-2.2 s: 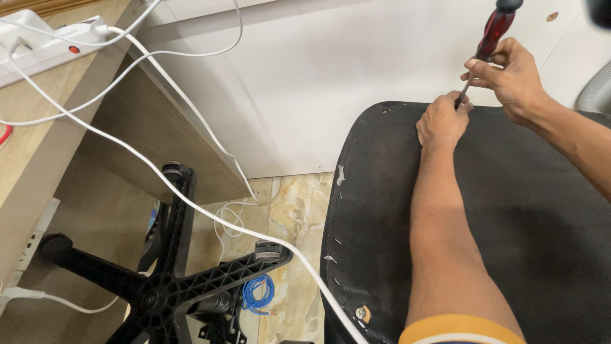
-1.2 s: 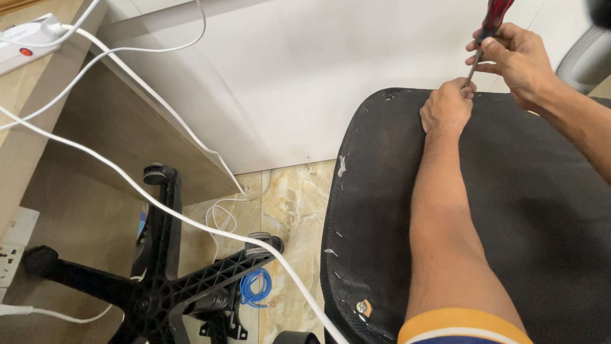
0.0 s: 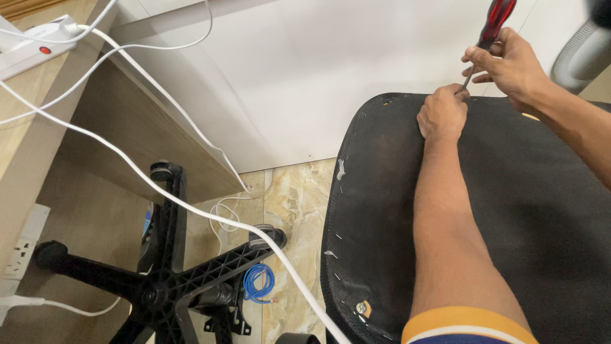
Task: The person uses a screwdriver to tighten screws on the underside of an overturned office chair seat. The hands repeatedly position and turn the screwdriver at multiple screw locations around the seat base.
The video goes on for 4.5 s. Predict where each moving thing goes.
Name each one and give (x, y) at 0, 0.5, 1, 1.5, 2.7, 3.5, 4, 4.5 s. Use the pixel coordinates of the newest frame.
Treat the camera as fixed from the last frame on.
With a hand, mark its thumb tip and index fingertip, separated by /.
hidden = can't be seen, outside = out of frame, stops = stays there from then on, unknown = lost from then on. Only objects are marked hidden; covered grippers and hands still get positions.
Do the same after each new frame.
right hand: (472, 51)/(479, 44) (469, 54)/(468, 46) (471, 55)/(468, 46) (472, 54)/(465, 49) (477, 53)/(476, 47) (471, 53)/(469, 44) (475, 48)/(471, 41) (465, 53)/(481, 47)

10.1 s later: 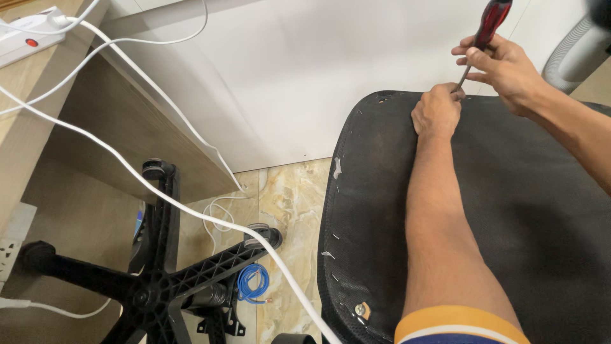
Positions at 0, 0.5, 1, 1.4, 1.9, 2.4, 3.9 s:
red and black screwdriver: (481, 41) (497, 37) (482, 40) (477, 41) (474, 36) (472, 41) (473, 36)
right hand: (471, 53)/(467, 49) (480, 44)/(484, 38) (468, 43)/(479, 39) (467, 48)/(471, 43) (466, 48)/(466, 46) (470, 52)/(462, 46) (471, 50)/(460, 45)

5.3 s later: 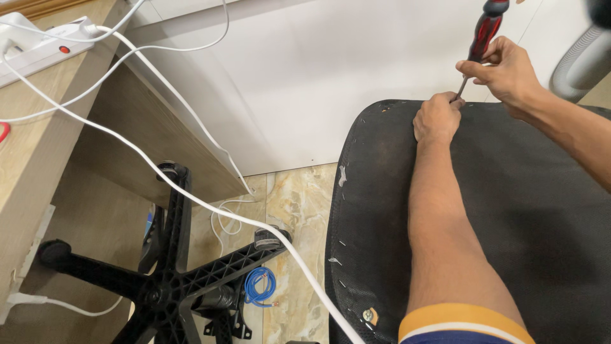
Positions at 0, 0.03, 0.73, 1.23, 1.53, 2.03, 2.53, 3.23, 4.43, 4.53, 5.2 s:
right hand: (464, 66)/(475, 56) (464, 65)/(476, 56) (468, 64)/(461, 57) (469, 64)/(465, 57) (465, 64)/(476, 57) (466, 61)/(482, 57) (468, 59)/(473, 59) (469, 60)/(471, 57) (464, 62)/(474, 57) (463, 62)/(460, 57) (463, 64)/(467, 61)

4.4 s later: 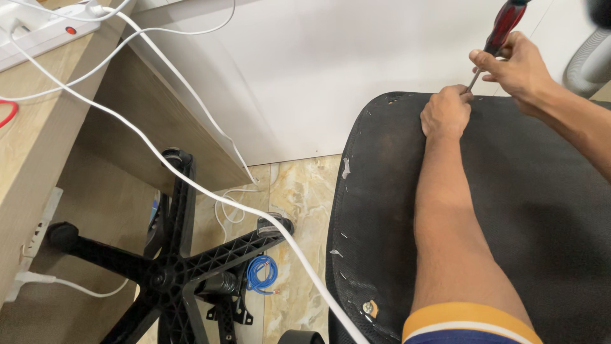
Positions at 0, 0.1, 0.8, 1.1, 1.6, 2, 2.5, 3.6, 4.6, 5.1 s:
right hand: (476, 55)/(487, 49) (475, 54)/(472, 49) (475, 57)/(479, 53) (478, 61)/(472, 55) (481, 57)/(472, 54) (476, 59)/(480, 51) (474, 58)/(479, 53) (477, 59)/(477, 58) stops

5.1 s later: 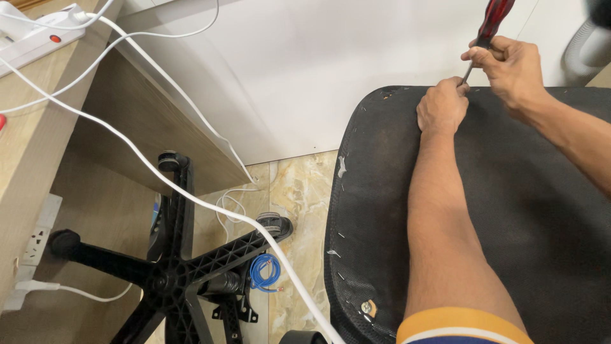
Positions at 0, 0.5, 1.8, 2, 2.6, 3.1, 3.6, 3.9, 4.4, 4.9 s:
red and black screwdriver: (484, 39) (482, 41) (502, 34) (500, 39) (465, 69) (463, 68) (468, 60) (467, 66) (467, 68) (454, 69)
small black screw: hidden hidden (460, 81) (465, 101) (436, 134) stops
left hand: (465, 88)/(465, 87) (464, 87)/(463, 85) (453, 80)/(457, 75) (441, 87)/(448, 81) (427, 103)/(436, 97) (448, 120)/(440, 102) (447, 121)/(447, 112) (448, 120)/(450, 113) (450, 113)/(450, 105) (452, 118)/(441, 111)
right hand: (471, 52)/(469, 48) (471, 50)/(469, 49) (515, 30)/(498, 27) (517, 30)/(494, 34) (476, 62)/(451, 65) (469, 71)/(448, 72) (458, 62)/(456, 57) (465, 61)/(456, 64) (455, 78)/(464, 68) (452, 85)/(451, 70)

